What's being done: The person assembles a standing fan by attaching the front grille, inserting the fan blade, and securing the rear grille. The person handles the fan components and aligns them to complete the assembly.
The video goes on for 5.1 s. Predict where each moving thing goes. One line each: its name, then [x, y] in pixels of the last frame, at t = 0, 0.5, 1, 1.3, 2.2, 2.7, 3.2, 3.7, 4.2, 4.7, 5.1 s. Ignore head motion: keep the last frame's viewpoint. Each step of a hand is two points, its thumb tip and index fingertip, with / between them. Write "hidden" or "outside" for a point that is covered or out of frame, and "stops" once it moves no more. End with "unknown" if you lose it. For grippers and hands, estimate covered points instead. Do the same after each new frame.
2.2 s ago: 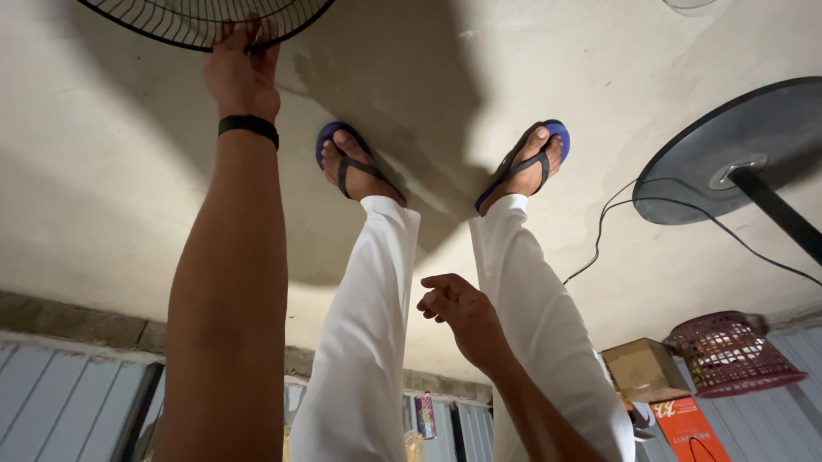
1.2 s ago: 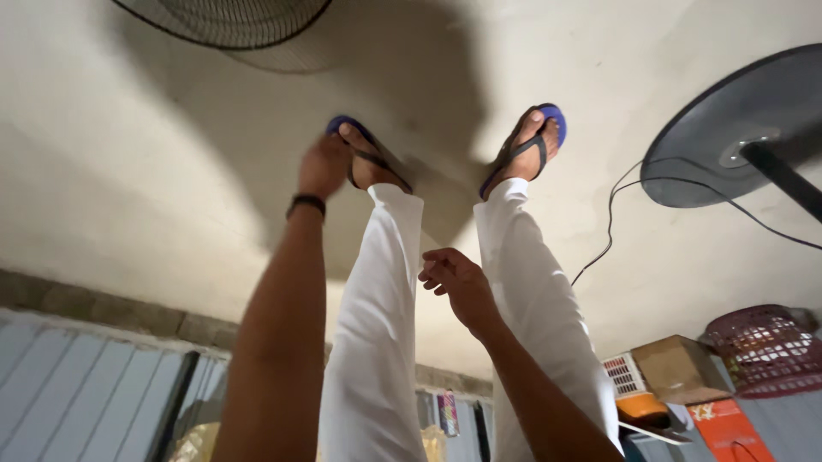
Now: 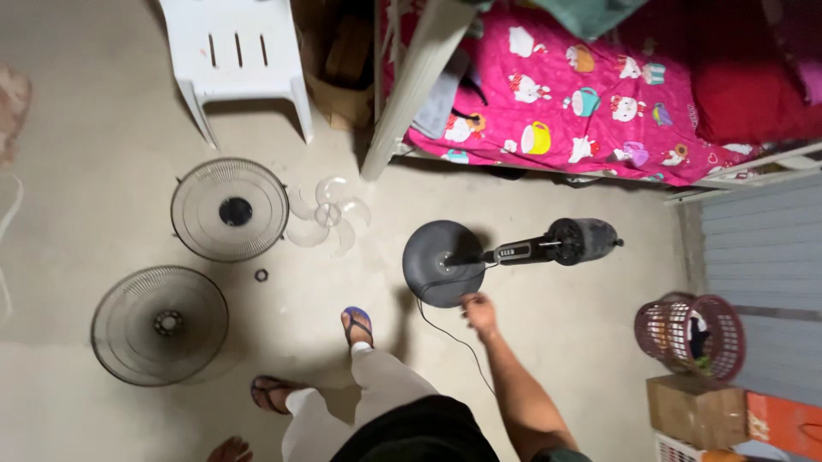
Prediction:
black fan stand with motor and round base: [511, 253] [528, 245] [522, 243] [513, 255] [459, 244] [454, 241] [462, 234] stops
left hand: [252, 399]/[249, 402] [265, 410]/[255, 413] [260, 452]/[248, 458] outside outside outside [202, 439]/[200, 443] [212, 397]/[206, 401] [203, 415]/[205, 419] [177, 427]/[181, 426] [187, 461]/[190, 456]
right hand: [466, 292]/[460, 295] [541, 246]/[558, 243] [562, 233]/[571, 222] [570, 244]/[564, 231] [470, 235]/[490, 220] [459, 243]/[479, 233] [427, 396]/[433, 393] [420, 433]/[427, 438] [408, 394]/[416, 399] [403, 378]/[407, 380] [393, 363]/[398, 364]

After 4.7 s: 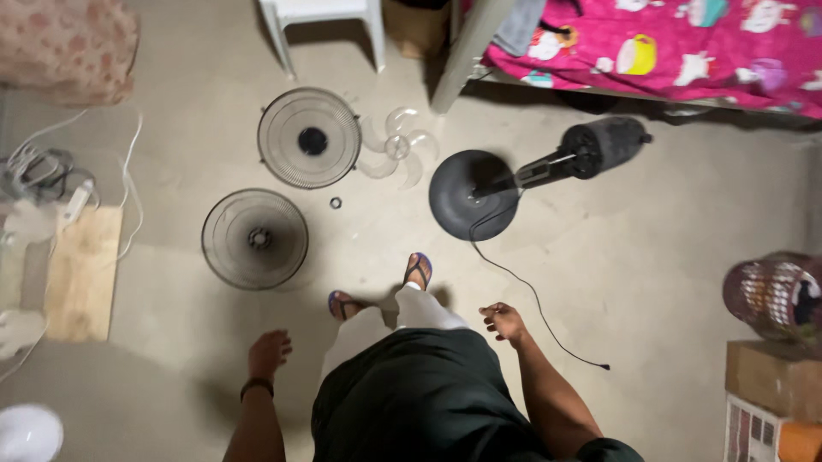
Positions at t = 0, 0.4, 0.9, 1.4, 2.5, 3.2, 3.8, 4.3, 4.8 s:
black wire rear fan grille with open hub: [258, 239] [258, 239] [258, 239] [258, 239] [294, 222] [301, 204] [361, 217] [453, 217] [532, 217]
left hand: [283, 330]/[286, 331] [293, 358]/[294, 355] [297, 335]/[297, 336] [339, 286]/[335, 286] [342, 230]/[337, 226] [301, 225]/[299, 224] [364, 225]/[360, 226] [464, 186]/[449, 178] [499, 162]/[468, 136]
right hand: [476, 308]/[480, 311] [467, 295]/[472, 297] [455, 279]/[458, 281] [411, 287]/[414, 286] [402, 275]/[406, 277] [411, 276]/[414, 277] [398, 294]/[406, 252] [528, 250]/[530, 241] [646, 250]/[633, 247]

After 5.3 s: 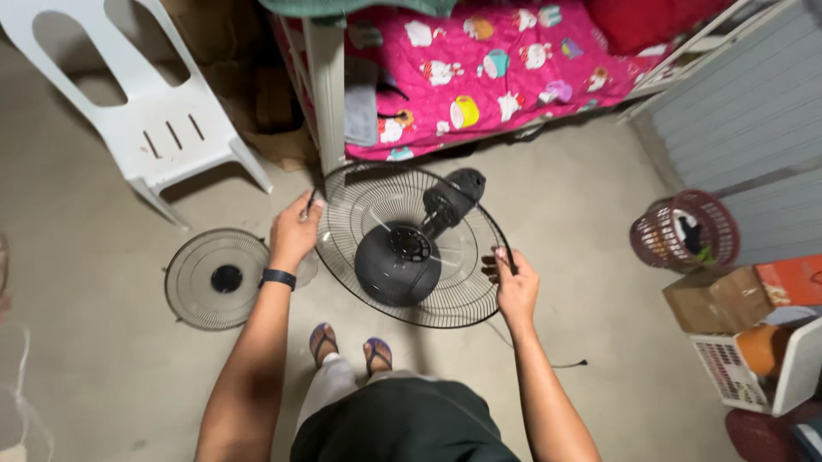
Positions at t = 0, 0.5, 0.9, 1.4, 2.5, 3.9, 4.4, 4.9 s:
black wire rear fan grille with open hub: [410, 244] [419, 224] [419, 218] [422, 216] [423, 219] [419, 220] stops
left hand: [321, 202]/[310, 189] [352, 186]/[341, 168] [357, 181]/[351, 165] [361, 178]/[355, 162] [366, 179]/[357, 164] [366, 182]/[352, 167] [364, 182]/[350, 164] [363, 180]/[341, 159]
right hand: [500, 252]/[493, 252] [490, 239]/[488, 238] [486, 232]/[485, 232] [487, 228]/[486, 227] [489, 227]/[490, 224] [480, 222]/[484, 218] [474, 223]/[484, 218] [467, 224]/[482, 217]

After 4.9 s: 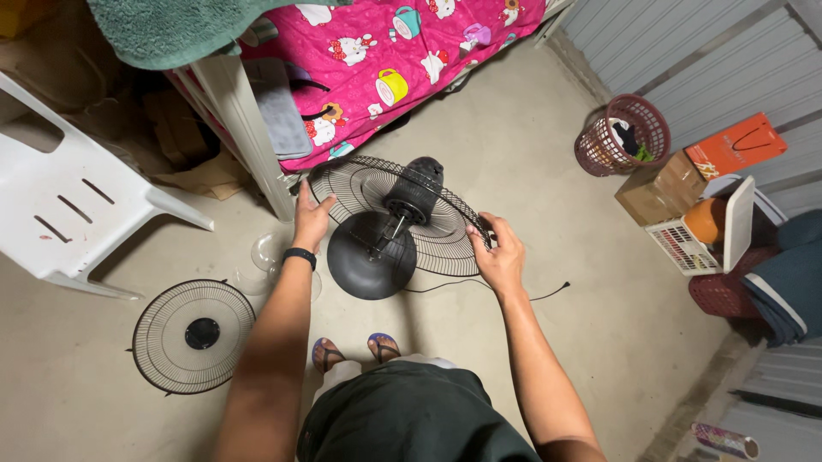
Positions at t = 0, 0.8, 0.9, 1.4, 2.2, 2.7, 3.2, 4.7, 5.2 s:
black wire rear fan grille with open hub: [401, 216] [396, 214] [396, 215] [397, 215] [400, 217] [409, 216] [409, 254] stops
left hand: [335, 198]/[303, 179] [410, 214]/[389, 208] [409, 213]/[387, 208] [407, 213]/[388, 208] [412, 214]/[389, 215] [411, 219]/[384, 224] [352, 428]/[362, 454] [348, 335]/[342, 335] unknown
right hand: [469, 227]/[482, 215] [459, 241]/[478, 221] [461, 242]/[478, 224] [471, 239]/[479, 223] [478, 254]/[498, 233] [493, 315]/[506, 301] [536, 361]/[533, 360] [385, 377]/[385, 371] [380, 378]/[381, 374]

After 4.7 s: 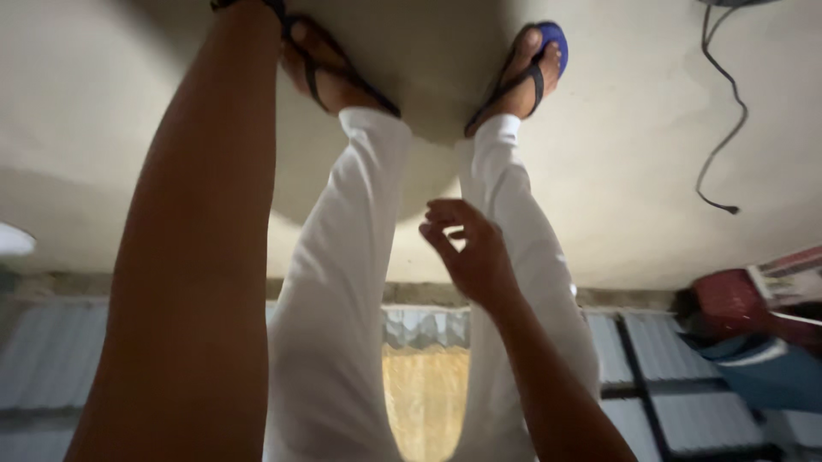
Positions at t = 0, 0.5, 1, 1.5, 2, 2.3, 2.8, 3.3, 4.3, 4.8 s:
right hand: [424, 228]/[430, 209] [416, 233]/[421, 216] [428, 221]/[436, 206] [543, 322]/[547, 305] [708, 405]/[679, 384] [820, 457]/[765, 418] outside unknown

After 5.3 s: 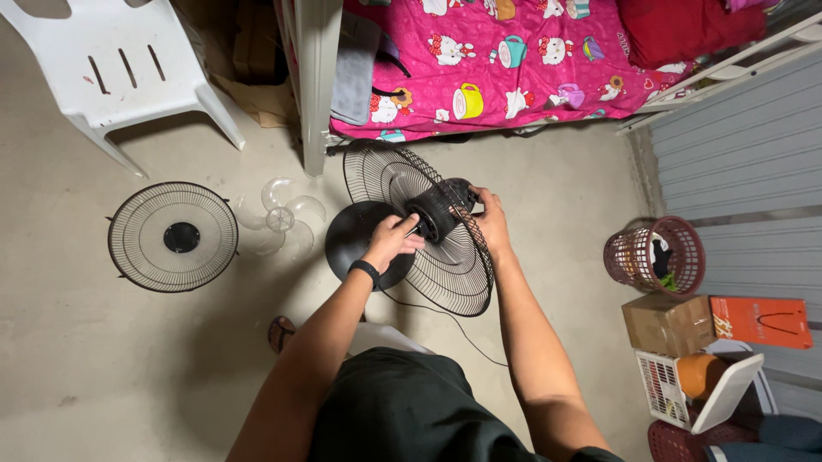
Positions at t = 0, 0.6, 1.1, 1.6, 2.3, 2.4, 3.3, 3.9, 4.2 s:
left hand: [413, 215]/[412, 225] [425, 240]/[422, 219] [415, 230]/[410, 218] [418, 221]/[410, 215] [406, 212]/[407, 225] [409, 214]/[409, 226] [426, 233]/[407, 216] [425, 239]/[409, 215] [417, 222]/[413, 227]

